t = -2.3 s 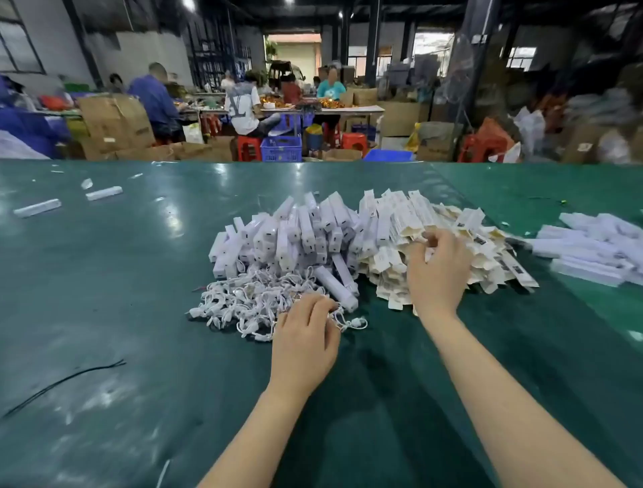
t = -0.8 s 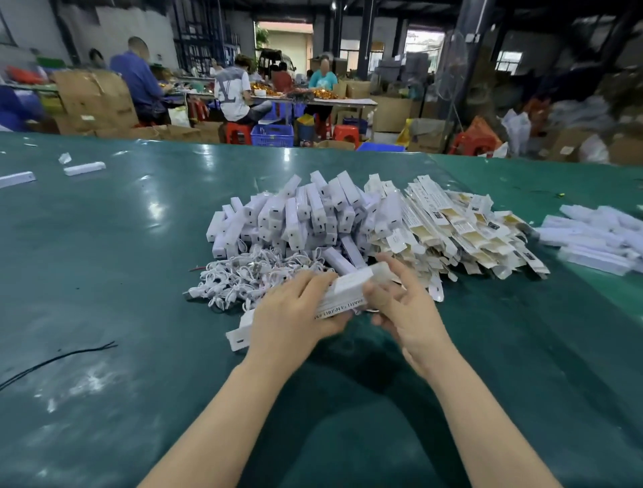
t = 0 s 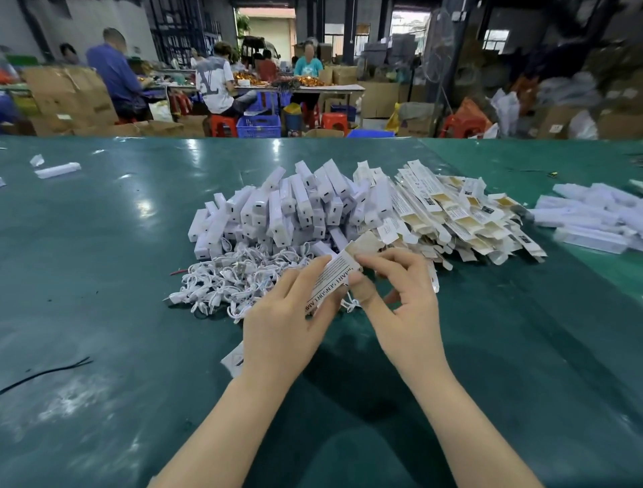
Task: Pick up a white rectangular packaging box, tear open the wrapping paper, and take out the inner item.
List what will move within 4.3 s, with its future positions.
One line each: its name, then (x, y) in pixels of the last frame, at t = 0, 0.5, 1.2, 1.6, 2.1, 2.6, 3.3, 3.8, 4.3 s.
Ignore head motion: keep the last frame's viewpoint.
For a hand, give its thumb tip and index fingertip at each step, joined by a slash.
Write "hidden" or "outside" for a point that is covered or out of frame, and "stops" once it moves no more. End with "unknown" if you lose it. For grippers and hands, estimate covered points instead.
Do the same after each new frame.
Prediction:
white printed packaging box: (306, 298) (308, 304) (308, 299) (307, 301) (307, 313) (305, 310) (302, 310) (297, 311) (333, 220)
left hand: (338, 286)/(325, 257) (339, 297)/(332, 266) (340, 287)/(329, 255) (342, 290)/(333, 260) (346, 299)/(340, 270) (345, 293)/(339, 266) (341, 292)/(335, 264) (338, 296)/(335, 264) (315, 257)/(318, 250)
right hand: (351, 274)/(354, 257) (351, 281)/(353, 245) (399, 246)/(406, 221) (378, 257)/(385, 235) (365, 268)/(355, 267) (374, 259)/(353, 265) (364, 264)/(359, 263) (344, 277)/(350, 273) (368, 273)/(392, 279)

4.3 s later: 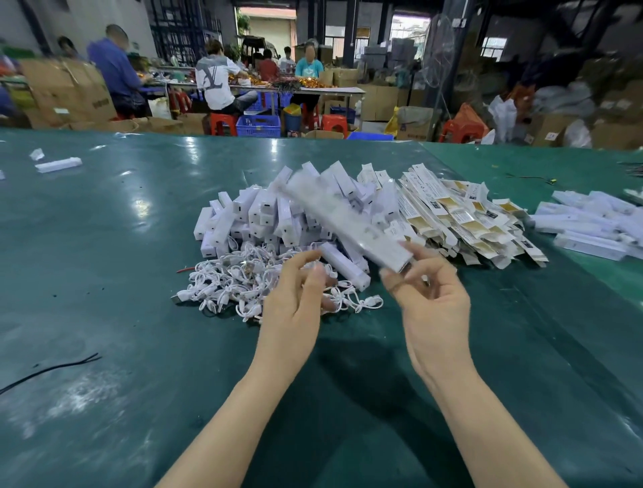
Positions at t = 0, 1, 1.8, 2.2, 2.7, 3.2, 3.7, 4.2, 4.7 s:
white printed packaging box: (347, 221) (349, 265) (386, 269) (386, 274) (356, 261) (382, 269) (271, 235) (303, 242) (331, 257)
white rectangular sensor lamp: (345, 266) (345, 266) (345, 266) (345, 266) (345, 266) (345, 266) (345, 266) (333, 262) (375, 258)
left hand: (329, 258)/(331, 251) (361, 304)/(351, 273) (348, 272)/(357, 302) (358, 288)/(353, 279) (371, 310)/(378, 314) (342, 286)/(355, 273) (292, 257)/(284, 259) (316, 273)/(296, 259) (330, 292)/(309, 254)
right hand: (379, 274)/(405, 280) (350, 289)/(350, 270) (405, 254)/(404, 239) (414, 253)/(412, 244) (376, 273)/(365, 254) (370, 275)/(402, 239) (395, 273)/(397, 261) (353, 275)/(365, 270) (394, 234)/(402, 231)

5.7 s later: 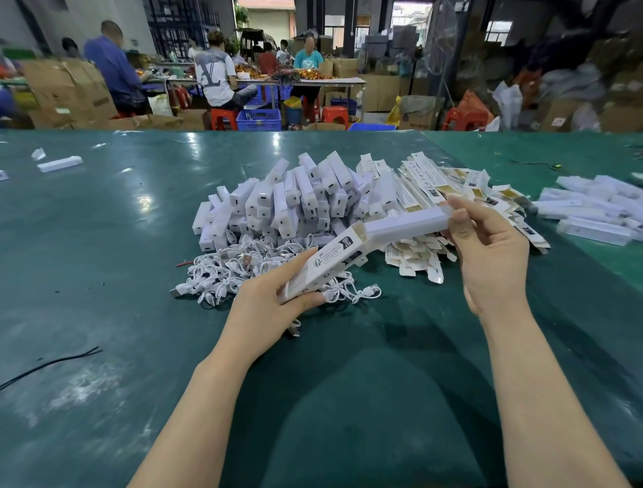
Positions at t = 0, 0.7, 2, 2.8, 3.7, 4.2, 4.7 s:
white printed packaging box: (325, 262) (337, 269) (346, 280) (337, 275) (314, 285) (308, 288) (311, 300)
white rectangular sensor lamp: (406, 225) (374, 236) (381, 254) (425, 225) (378, 235) (383, 248) (388, 244)
left hand: (324, 297)/(318, 248) (329, 294)/(323, 257) (326, 310)/(331, 270) (330, 289)/(328, 283) (327, 272)/(339, 269) (344, 275)/(321, 252) (355, 274)/(347, 242)
right hand: (460, 205)/(452, 195) (377, 231)/(380, 224) (389, 240)/(399, 242) (468, 202)/(473, 198) (414, 217)/(409, 206) (410, 226)/(409, 225) (413, 220)/(410, 240)

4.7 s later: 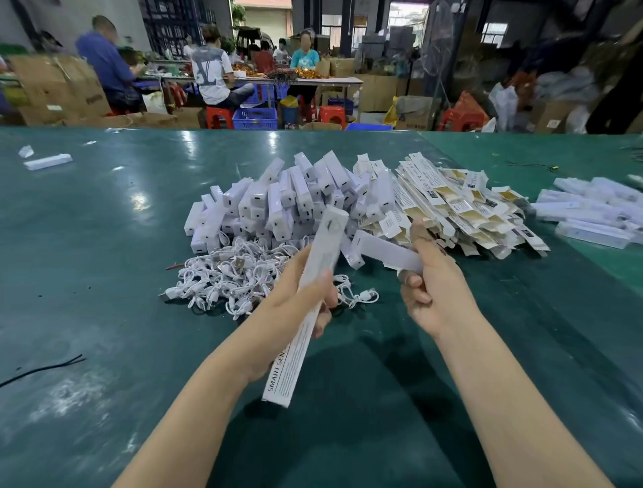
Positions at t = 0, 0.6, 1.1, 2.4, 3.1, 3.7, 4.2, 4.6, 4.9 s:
white printed packaging box: (305, 307) (307, 322) (304, 331) (309, 305) (316, 295) (338, 273) (299, 284) (312, 295) (321, 298)
white rectangular sensor lamp: (388, 253) (395, 265) (382, 319) (396, 250) hidden hidden hidden hidden hidden
coiled white USB cable: hidden hidden hidden hidden hidden hidden hidden (350, 297) (355, 268)
left hand: (352, 279)/(343, 246) (328, 274)/(349, 271) (335, 272)/(351, 258) (325, 309)/(343, 259) (325, 299)/(341, 250) (375, 266)/(354, 215) (337, 248)/(309, 200) (337, 245)/(317, 213) (367, 273)/(313, 230)
right hand: (412, 223)/(409, 244) (399, 234)/(407, 241) (349, 277)/(341, 278) (420, 213)/(417, 204) (345, 252)/(337, 270) (346, 252)/(356, 208) (356, 239)/(355, 218) (333, 297)/(338, 286) (363, 261)/(354, 255)

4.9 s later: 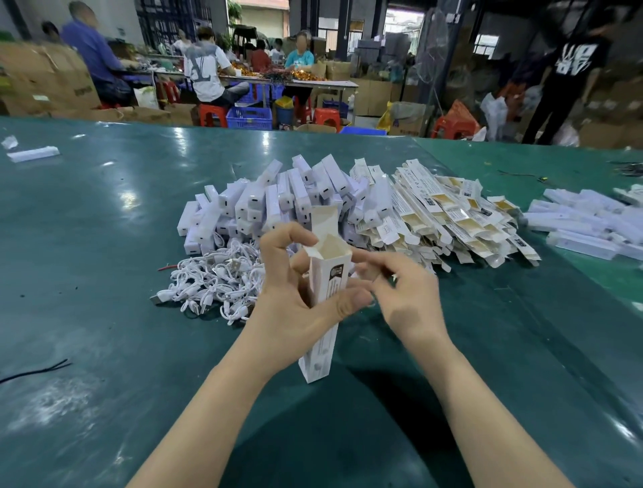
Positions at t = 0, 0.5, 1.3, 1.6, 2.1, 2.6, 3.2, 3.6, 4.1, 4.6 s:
white printed packaging box: (323, 307) (313, 301) (313, 314) (304, 311) (310, 314) (308, 295) (320, 303) (318, 306) (310, 299) (303, 294)
coiled white USB cable: (354, 275) (376, 189) (358, 235) (345, 237) (347, 241) (356, 227) (363, 251) (360, 257) hidden hidden
left hand: (370, 282)/(317, 237) (364, 277)/(332, 227) (361, 285)/(352, 232) (347, 277)/(336, 227) (358, 289)/(347, 240) (342, 280)/(342, 223) (354, 295)/(357, 253) (354, 297)/(357, 251) (341, 286)/(345, 232) (338, 277)/(338, 221)
right hand: (362, 267)/(353, 261) (410, 150)/(407, 147) (370, 215)/(372, 212) (354, 232)/(348, 228) (355, 238)/(351, 236) (369, 223)/(377, 214) (373, 245)/(364, 238) (363, 247)/(363, 239) (343, 239)/(342, 239) (339, 242)/(325, 249)

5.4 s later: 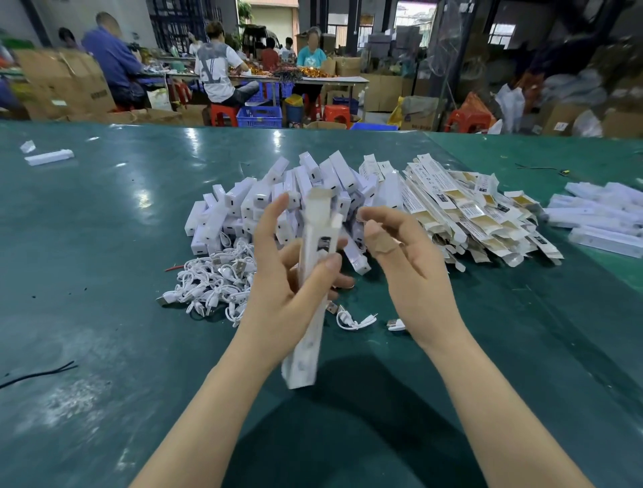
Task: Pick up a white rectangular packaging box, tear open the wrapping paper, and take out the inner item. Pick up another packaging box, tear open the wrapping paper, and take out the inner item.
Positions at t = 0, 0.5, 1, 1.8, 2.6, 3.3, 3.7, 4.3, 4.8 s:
white printed packaging box: (311, 302) (327, 302) (336, 305) (339, 300) (347, 295) (306, 271) (140, 250) (142, 283) (142, 283)
left hand: (338, 256)/(301, 192) (353, 261)/(348, 228) (365, 270)/(366, 219) (379, 283)/(356, 208) (371, 287)/(365, 249) (327, 273)/(313, 246) (138, 259)/(134, 269) (271, 251)/(275, 237) (153, 283)/(159, 256)
right hand: (365, 223)/(354, 210) (359, 230)/(346, 215) (374, 219)/(363, 214) (364, 228)/(365, 223) (358, 236)/(358, 219) (351, 284)/(344, 255) (342, 289)/(329, 272) (352, 291)/(337, 283) (353, 290)/(341, 284)

